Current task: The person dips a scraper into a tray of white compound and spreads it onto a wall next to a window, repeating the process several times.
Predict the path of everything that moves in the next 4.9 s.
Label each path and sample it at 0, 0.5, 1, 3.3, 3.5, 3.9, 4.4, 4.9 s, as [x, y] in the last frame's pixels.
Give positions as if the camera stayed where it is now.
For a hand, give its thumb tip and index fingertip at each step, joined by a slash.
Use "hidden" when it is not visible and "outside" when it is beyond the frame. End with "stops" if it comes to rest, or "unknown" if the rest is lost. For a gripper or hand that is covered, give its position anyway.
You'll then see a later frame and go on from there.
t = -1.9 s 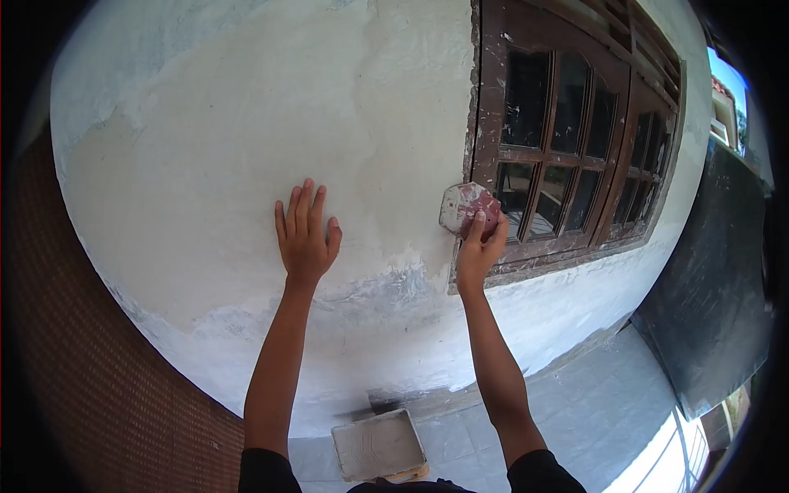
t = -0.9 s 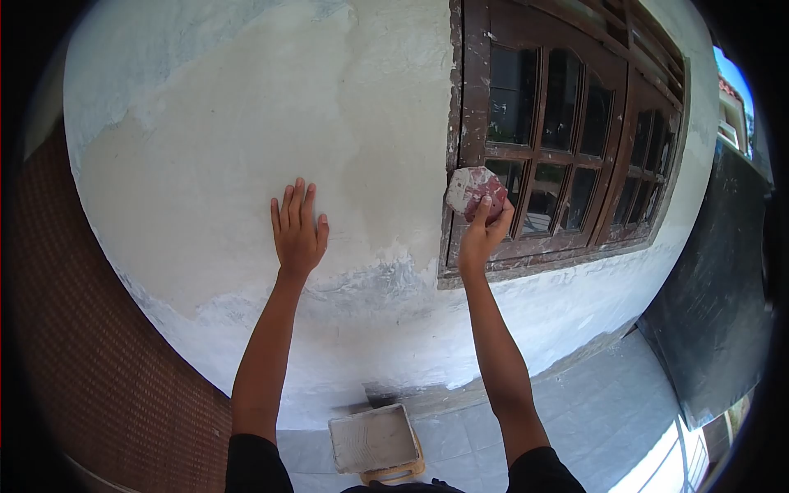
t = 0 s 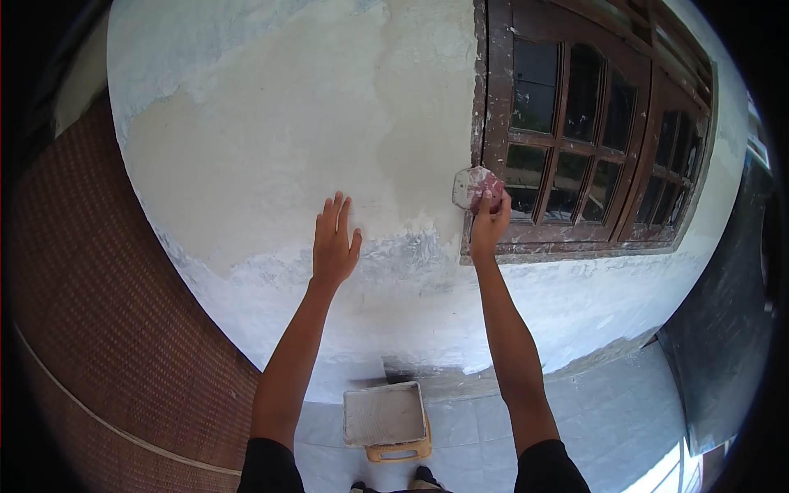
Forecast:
red plastic scraper: [477, 190] [417, 278] [382, 386] [358, 427] [357, 427] [359, 432] [364, 412] [383, 338]
left hand: [354, 230]/[347, 199] [308, 299]/[302, 278] [319, 381]/[318, 374] unknown
right hand: [487, 193]/[491, 186] [428, 278]/[431, 270] [388, 381]/[389, 377] [362, 425]/[366, 424] [362, 425]/[365, 423] [365, 427]/[365, 427] [369, 408]/[366, 403] [394, 340]/[395, 330]

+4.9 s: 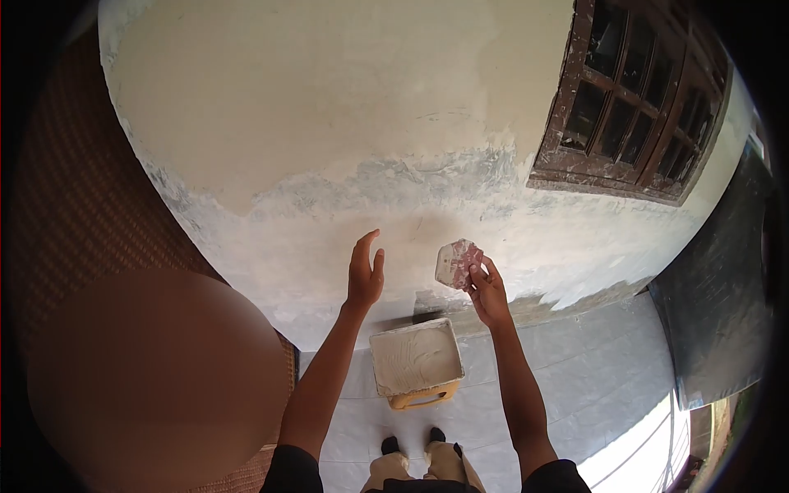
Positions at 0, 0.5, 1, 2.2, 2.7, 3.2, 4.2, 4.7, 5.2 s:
red plastic scraper: [459, 265] [526, 164] [499, 146] [499, 173] [554, 119] [542, 126] [538, 139] [561, 143] [527, 150]
left hand: [379, 251]/[377, 232] [448, 133]/[442, 100] [457, 106]/[456, 74] [451, 110]/[453, 80] stops
right hand: [474, 266]/[471, 255] [531, 183]/[530, 166] [503, 173]/[499, 154] [511, 187]/[509, 175] [555, 127]/[565, 120] [544, 132]/[553, 124] [549, 144]/[554, 138] [560, 147]/[566, 143] [539, 154]/[546, 146]

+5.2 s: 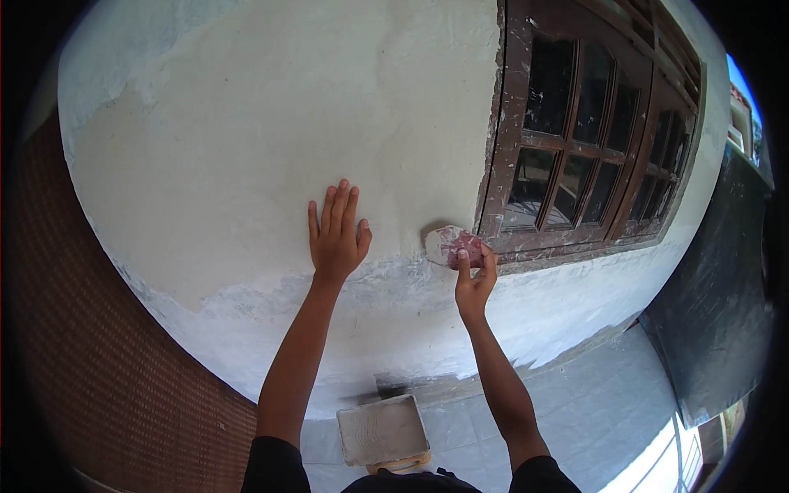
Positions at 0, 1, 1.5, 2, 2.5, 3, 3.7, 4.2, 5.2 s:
red plastic scraper: [454, 248] [451, 236] [472, 209] [489, 228] [427, 250] [492, 244] [476, 243] [463, 244] [479, 236]
right hand: [467, 252]/[476, 240] [459, 243]/[468, 231] [484, 217]/[494, 208] [484, 234]/[491, 224] [450, 250]/[461, 238] [489, 250]/[496, 242] [476, 251]/[483, 242] [472, 253]/[479, 243] [471, 242]/[481, 233]

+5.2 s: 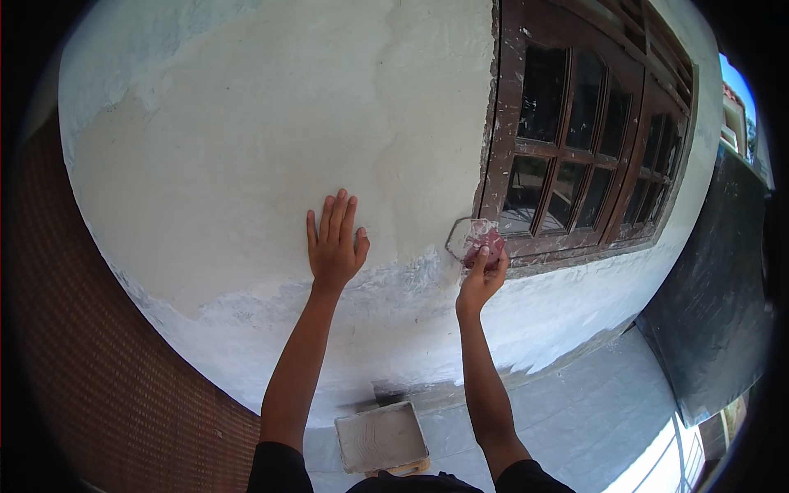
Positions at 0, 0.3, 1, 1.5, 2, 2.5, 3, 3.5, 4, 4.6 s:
red plastic scraper: [475, 243] [482, 235] [484, 250] [466, 255] [417, 267] [479, 238] [452, 242] [446, 247] [487, 249] [510, 249]
right hand: [467, 249]/[477, 239] [476, 242]/[486, 234] [481, 256]/[488, 248] [476, 261]/[485, 253] [439, 266]/[448, 255] [476, 246]/[483, 237] [459, 248]/[467, 237] [463, 252]/[470, 242] [489, 254]/[496, 248] [518, 255]/[521, 247]

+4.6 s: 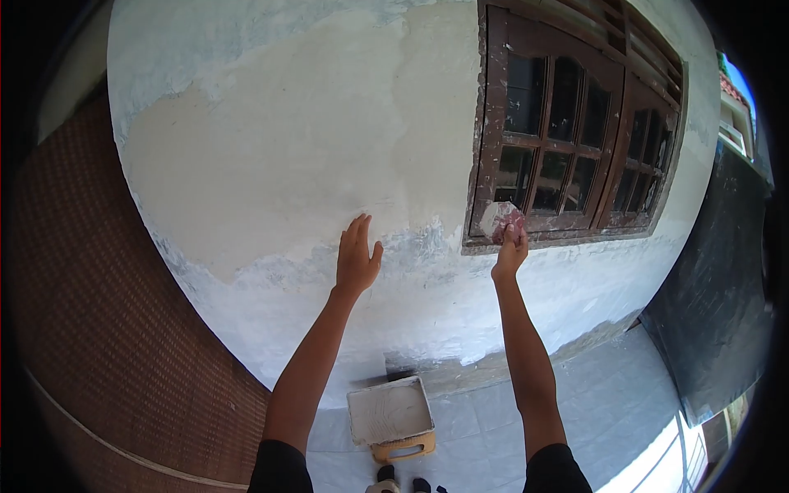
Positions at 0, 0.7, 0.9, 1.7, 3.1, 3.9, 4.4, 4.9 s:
red plastic scraper: [502, 222] [415, 345] [402, 367] [384, 424] [364, 426] [365, 429] [368, 427] [377, 361]
left hand: [377, 244]/[368, 216] [340, 366]/[332, 356] [337, 387]/[330, 378] [356, 451]/[350, 444] [347, 448]/[344, 443] [348, 452]/[345, 446] [340, 441]/[337, 435] [320, 358]/[319, 347]
right hand: [508, 226]/[511, 221] [422, 344]/[422, 341] [410, 364]/[410, 362] [392, 422]/[388, 416] [368, 425]/[372, 421] [370, 427]/[373, 424] [372, 424]/[371, 423] [386, 361]/[384, 353]

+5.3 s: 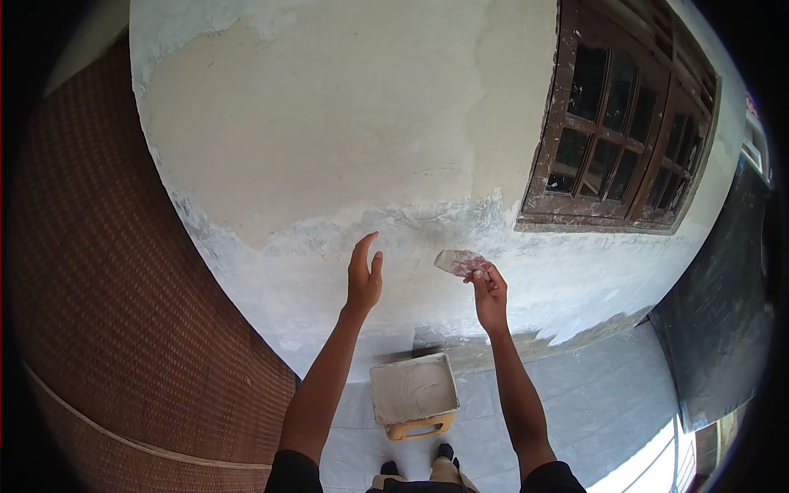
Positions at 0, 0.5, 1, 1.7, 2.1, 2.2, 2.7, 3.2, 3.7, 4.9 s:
red plastic scraper: [461, 264] [512, 221] [490, 207] [484, 212] [482, 232] [481, 236] [500, 207] [503, 197] [527, 193] [504, 210]
left hand: [377, 254]/[376, 234] [442, 179]/[438, 150] [449, 169]/[446, 140] [446, 170]/[443, 144] stops
right hand: [475, 271]/[470, 261] [518, 233]/[516, 218] [498, 230]/[496, 214] [492, 228]/[488, 217] [489, 248]/[483, 237] [489, 254]/[483, 242] [505, 216]/[508, 206] [513, 201]/[522, 191] [528, 199]/[537, 194] [513, 214]/[519, 205]

